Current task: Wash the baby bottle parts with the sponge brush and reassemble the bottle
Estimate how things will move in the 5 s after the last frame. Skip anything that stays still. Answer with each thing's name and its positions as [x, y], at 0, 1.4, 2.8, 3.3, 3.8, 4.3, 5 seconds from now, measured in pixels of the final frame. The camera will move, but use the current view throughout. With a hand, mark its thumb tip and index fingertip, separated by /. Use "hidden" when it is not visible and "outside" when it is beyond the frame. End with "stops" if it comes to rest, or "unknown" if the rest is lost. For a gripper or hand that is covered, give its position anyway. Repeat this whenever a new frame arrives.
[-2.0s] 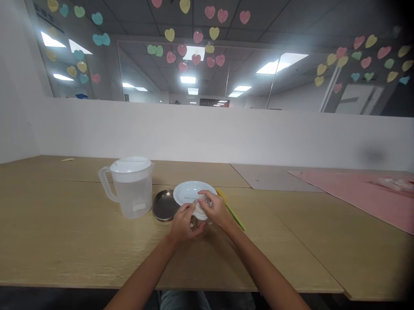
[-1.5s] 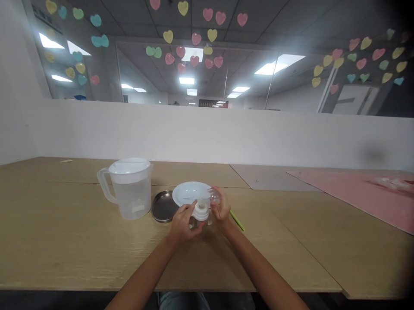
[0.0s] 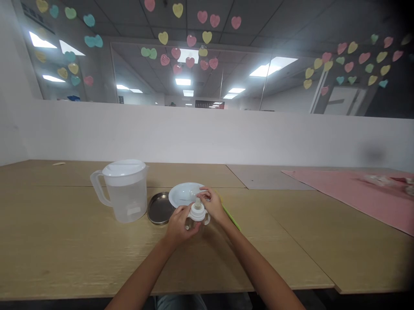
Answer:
clear bottle cap: [198, 195] hidden [186, 199] stops
white screw collar ring: [198, 212] [198, 212] [198, 210] [201, 209] [198, 210] [208, 194] [208, 187]
clear silicone nipple: [198, 204] [198, 204] [198, 204] [205, 204] [199, 208] [211, 194] [209, 185]
right hand: [199, 194]/[199, 189] [201, 194]/[197, 199] [192, 219]/[190, 206] [209, 187]/[206, 187] [202, 220]/[194, 205] [208, 203]/[204, 192] [207, 191]/[206, 186]

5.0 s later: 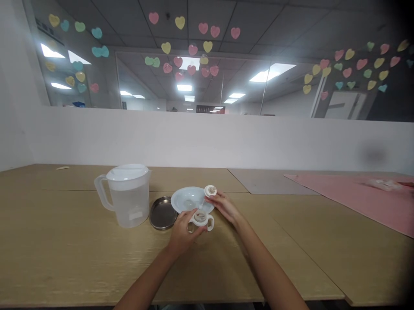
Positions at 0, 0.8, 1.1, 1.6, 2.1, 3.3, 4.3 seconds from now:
white screw collar ring: [210, 191] [204, 199] [201, 200] [202, 200] [213, 190] [207, 196] [206, 200]
clear silicone nipple: [212, 189] [200, 201] [199, 198] [199, 198] [212, 183] [205, 189] [202, 201]
right hand: [209, 196]/[208, 190] [203, 201]/[202, 194] [202, 200]/[201, 196] [202, 198]/[201, 195] [215, 187]/[214, 189] [211, 190]/[207, 195] [203, 200]/[204, 197]

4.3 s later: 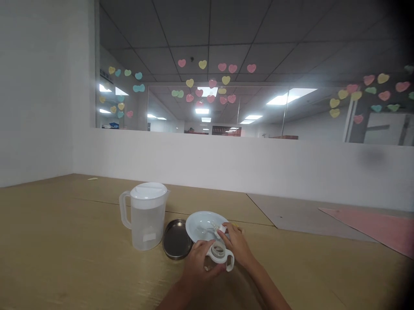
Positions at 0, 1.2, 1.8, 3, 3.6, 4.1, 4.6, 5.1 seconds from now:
baby bottle with white handles: [217, 258] [218, 278] stops
white screw collar ring: [223, 230] [227, 226] [222, 232] [215, 234] [215, 232] [214, 234] [215, 232] [231, 224]
clear silicone nipple: [217, 231] hidden [216, 229] [211, 234] [211, 231] [209, 232] [210, 233] [195, 233]
left hand: [224, 265]/[218, 241] [216, 226]/[217, 216] [213, 233]/[213, 224] [211, 230]/[211, 231] [209, 230]/[211, 226] [204, 232]/[209, 226] [206, 234]/[210, 226] [201, 230]/[195, 231]
right hand: [219, 230]/[220, 226] [227, 227]/[223, 220] [222, 230]/[216, 218] [215, 236]/[210, 221] [213, 236]/[211, 221] [210, 238]/[209, 223] [214, 235]/[209, 222] [226, 224]/[234, 219]

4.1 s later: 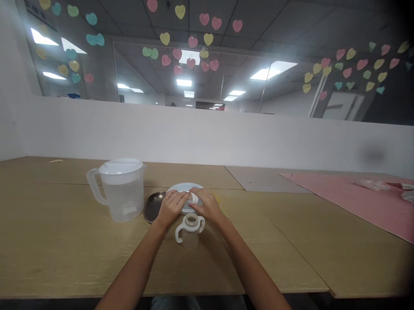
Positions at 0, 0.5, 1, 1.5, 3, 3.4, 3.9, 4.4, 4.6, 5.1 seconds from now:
white screw collar ring: [193, 199] [194, 198] [209, 190] [202, 202] [197, 204] stops
clear silicone nipple: [189, 198] [189, 199] [176, 201] [177, 202] hidden hidden hidden hidden hidden hidden
translucent plastic pitcher: [124, 189] [124, 189] [124, 189] [124, 189] [139, 177] [156, 181] [158, 178] [165, 188] [166, 192] [126, 176]
left hand: [184, 199]/[189, 194] [186, 200]/[190, 193] [181, 197]/[176, 199] [181, 198]/[177, 195] [132, 155]/[130, 160] [170, 162]/[168, 160] [165, 155]/[162, 158] [166, 155]/[161, 162] [173, 158]/[164, 167] [102, 159]/[99, 166]
right hand: [189, 203]/[188, 191] [194, 200]/[189, 190] [204, 190]/[211, 185] [197, 201]/[201, 200] [224, 192]/[219, 194] [218, 192]/[214, 196] [216, 194]/[213, 197] stops

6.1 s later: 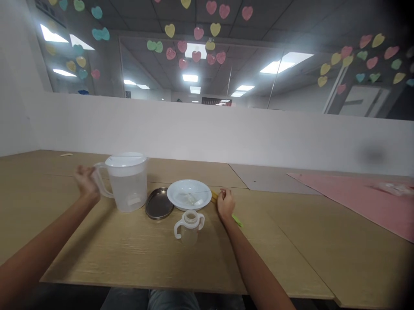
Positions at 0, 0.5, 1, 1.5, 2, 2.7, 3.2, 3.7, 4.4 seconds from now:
straw with disc and white weight: hidden hidden [192, 192] [178, 179] [180, 184] [180, 189] [171, 189] [165, 190] hidden
yellow sponge brush with green handle: [219, 201] [223, 206] [224, 205] [212, 175] [200, 184] [200, 187] [194, 196] [197, 192] [198, 190]
left hand: [87, 166]/[84, 157] [192, 188]/[198, 186] [189, 188]/[192, 189] [178, 181]/[180, 178] [184, 184]/[184, 181] [182, 190]/[183, 189] [169, 184]/[170, 184] [162, 188]/[163, 187] [168, 188]/[170, 187]
right hand: [224, 192]/[221, 189] [230, 208]/[233, 208] [227, 211]/[228, 212] [218, 188]/[216, 181] [209, 193]/[207, 185] [209, 194]/[207, 188] [205, 200]/[203, 195] [207, 197]/[206, 194] [208, 196]/[207, 193]

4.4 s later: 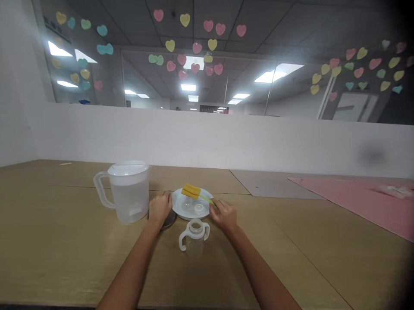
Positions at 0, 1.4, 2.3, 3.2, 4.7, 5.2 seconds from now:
clear bottle cap: [188, 206] [179, 202] [182, 201] [164, 204] stops
left hand: [171, 196]/[173, 194] [177, 200]/[179, 193] [185, 203]/[183, 191] [162, 200]/[164, 190] [185, 198]/[189, 191] [177, 195]/[180, 190]
right hand: [212, 203]/[211, 200] [214, 208]/[217, 210] [210, 205]/[210, 201] [213, 202]/[212, 201] [215, 203]/[215, 203] [214, 204]/[216, 205]

